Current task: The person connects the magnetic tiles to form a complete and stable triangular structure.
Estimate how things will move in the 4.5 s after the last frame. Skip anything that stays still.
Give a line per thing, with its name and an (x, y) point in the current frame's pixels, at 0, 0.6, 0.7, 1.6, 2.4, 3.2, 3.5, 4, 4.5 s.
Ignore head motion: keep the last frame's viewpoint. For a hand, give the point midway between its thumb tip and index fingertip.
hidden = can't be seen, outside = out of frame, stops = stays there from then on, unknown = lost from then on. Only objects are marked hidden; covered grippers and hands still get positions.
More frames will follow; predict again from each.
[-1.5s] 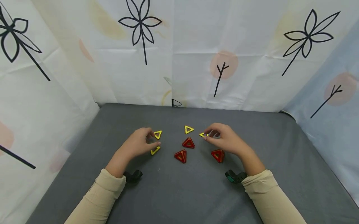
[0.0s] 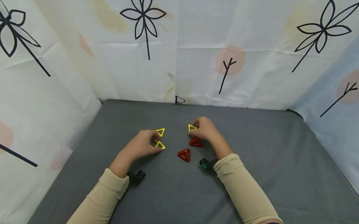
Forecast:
yellow triangular magnetic tile: (160, 146) (163, 145) (163, 145) (165, 146) (171, 146) stops
yellow triangular magnetic tile: (192, 128) (190, 128) (189, 128) (178, 134) (173, 142) stops
left hand: (160, 146) (163, 146) (162, 146) (164, 148) (166, 146) (159, 131) (159, 133) (158, 135) (162, 137)
right hand: (190, 130) (189, 130) (188, 129) (176, 133) (170, 140) stops

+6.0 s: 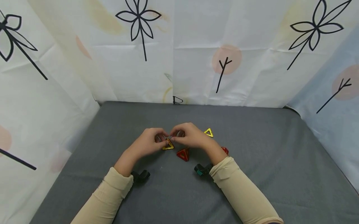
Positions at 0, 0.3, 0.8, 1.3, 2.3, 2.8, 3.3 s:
yellow triangular magnetic tile: (209, 133) (209, 133) (209, 133) (209, 133) (202, 130) (186, 125) (176, 137)
right hand: (170, 138) (181, 130) (203, 128) (207, 134) (201, 130) (184, 126) (174, 138)

